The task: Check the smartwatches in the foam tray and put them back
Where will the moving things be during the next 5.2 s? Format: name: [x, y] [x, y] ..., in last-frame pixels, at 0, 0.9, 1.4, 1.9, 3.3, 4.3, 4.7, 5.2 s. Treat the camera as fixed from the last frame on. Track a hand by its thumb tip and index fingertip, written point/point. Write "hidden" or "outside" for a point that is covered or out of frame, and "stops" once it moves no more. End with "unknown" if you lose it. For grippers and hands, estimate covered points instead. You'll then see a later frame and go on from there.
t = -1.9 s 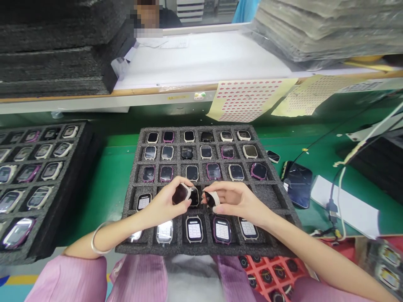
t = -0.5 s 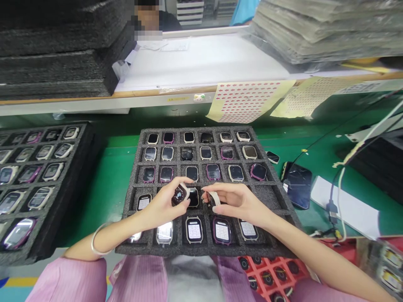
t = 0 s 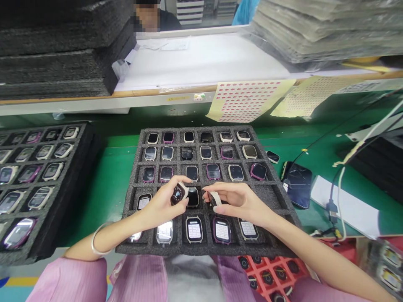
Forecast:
white-cased smartwatch: [179, 193] [182, 189] [187, 194] [187, 194] [185, 192] [185, 181] [186, 184] [185, 187]
white-cased smartwatch: [214, 199] [210, 195] [214, 194] [215, 194] [237, 196] [211, 180] [211, 181] [210, 190]
left hand: [184, 199]/[191, 184] [189, 198]/[191, 178] [189, 197]/[198, 182] [189, 199]/[198, 183] [195, 198]/[194, 183] [196, 187]/[195, 171] [196, 190]/[196, 176] [191, 192]/[197, 180]
right hand: [215, 210]/[204, 191] [213, 196]/[201, 180] [214, 194]/[203, 176] [213, 192]/[204, 176] [234, 194]/[233, 187] [214, 180]/[201, 166] [214, 182]/[201, 169] [213, 193]/[200, 178]

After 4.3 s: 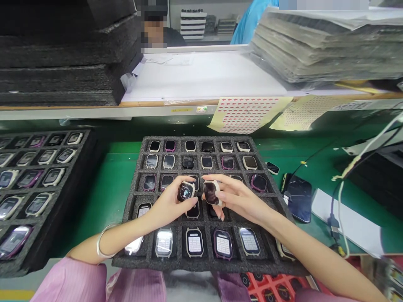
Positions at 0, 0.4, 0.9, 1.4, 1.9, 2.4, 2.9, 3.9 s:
white-cased smartwatch: [212, 192] [212, 193] [210, 202] [211, 200] [211, 199] [208, 196] [212, 192] [212, 202]
left hand: [197, 198]/[196, 181] [196, 201]/[197, 187] [191, 203]/[197, 191] [192, 204]/[198, 189] [191, 202]/[196, 187] [196, 204]/[196, 183] [191, 192]/[196, 181] [194, 206]/[197, 190]
right hand: [215, 192]/[202, 177] [215, 195]/[202, 180] [214, 206]/[201, 189] [213, 202]/[200, 185] [213, 202]/[201, 182] [213, 196]/[200, 181] [214, 194]/[205, 177] [214, 211]/[203, 190]

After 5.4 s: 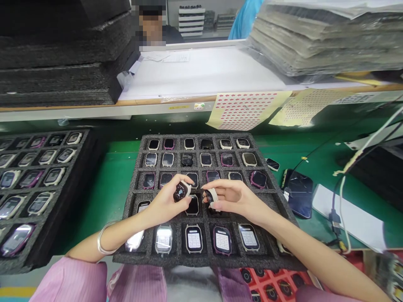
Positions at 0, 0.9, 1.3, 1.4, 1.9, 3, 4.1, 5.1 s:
white-cased smartwatch: [182, 191] [186, 188] [188, 189] [188, 189] [188, 191] [176, 198] [175, 190] [174, 193]
black-cased smartwatch: hidden hidden hidden hidden hidden [214, 203] [202, 189] [203, 195]
left hand: [188, 198]/[192, 185] [191, 194]/[193, 176] [188, 189]/[195, 176] [189, 189]/[194, 177] [190, 192]/[196, 178] [186, 211]/[185, 187] [186, 191]/[186, 181] [181, 198]/[184, 186]
right hand: [212, 207]/[203, 189] [215, 191]/[204, 179] [215, 188]/[205, 175] [216, 188]/[205, 176] [214, 206]/[205, 173] [213, 208]/[210, 200] [202, 189]/[192, 174] [203, 196]/[192, 181]

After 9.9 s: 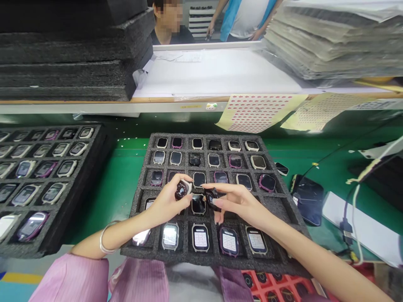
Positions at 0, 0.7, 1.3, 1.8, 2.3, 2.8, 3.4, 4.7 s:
white-cased smartwatch: [183, 190] [189, 190] [188, 191] [186, 190] [177, 187] [176, 190] [181, 198] [179, 196]
black-cased smartwatch: [213, 199] [213, 193] [214, 195] [224, 205] hidden hidden hidden hidden
white-cased smartwatch: [198, 203] [198, 203] [198, 203] [198, 203] [196, 197] [199, 192] [196, 200] [199, 193]
left hand: [191, 195]/[192, 181] [191, 190]/[196, 178] [192, 194]/[196, 179] [192, 198]/[192, 179] [186, 195]/[185, 174] [184, 195]/[186, 179] [194, 203]/[189, 187] [187, 201]/[189, 185]
right hand: [212, 199]/[200, 185] [214, 193]/[203, 178] [210, 197]/[203, 179] [221, 211]/[210, 195] [192, 200]/[194, 201] [196, 188]/[193, 190] [191, 201]/[185, 188] [201, 190]/[188, 178]

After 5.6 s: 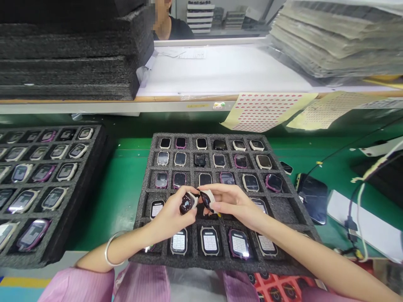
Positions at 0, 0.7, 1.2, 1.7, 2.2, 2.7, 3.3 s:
white-cased smartwatch: [188, 202] [186, 203] [186, 204] [188, 198] [187, 193] [188, 195] [185, 200]
left hand: [194, 208]/[199, 194] [193, 209]/[198, 195] [192, 209]/[197, 195] [198, 206]/[194, 184] [187, 194]/[191, 179] [191, 198]/[193, 181] [196, 203]/[194, 188]
right hand: [210, 205]/[198, 189] [207, 213]/[198, 196] [209, 215]/[198, 198] [214, 204]/[200, 188] [209, 209]/[203, 181] [211, 204]/[204, 179] [216, 198]/[200, 180]

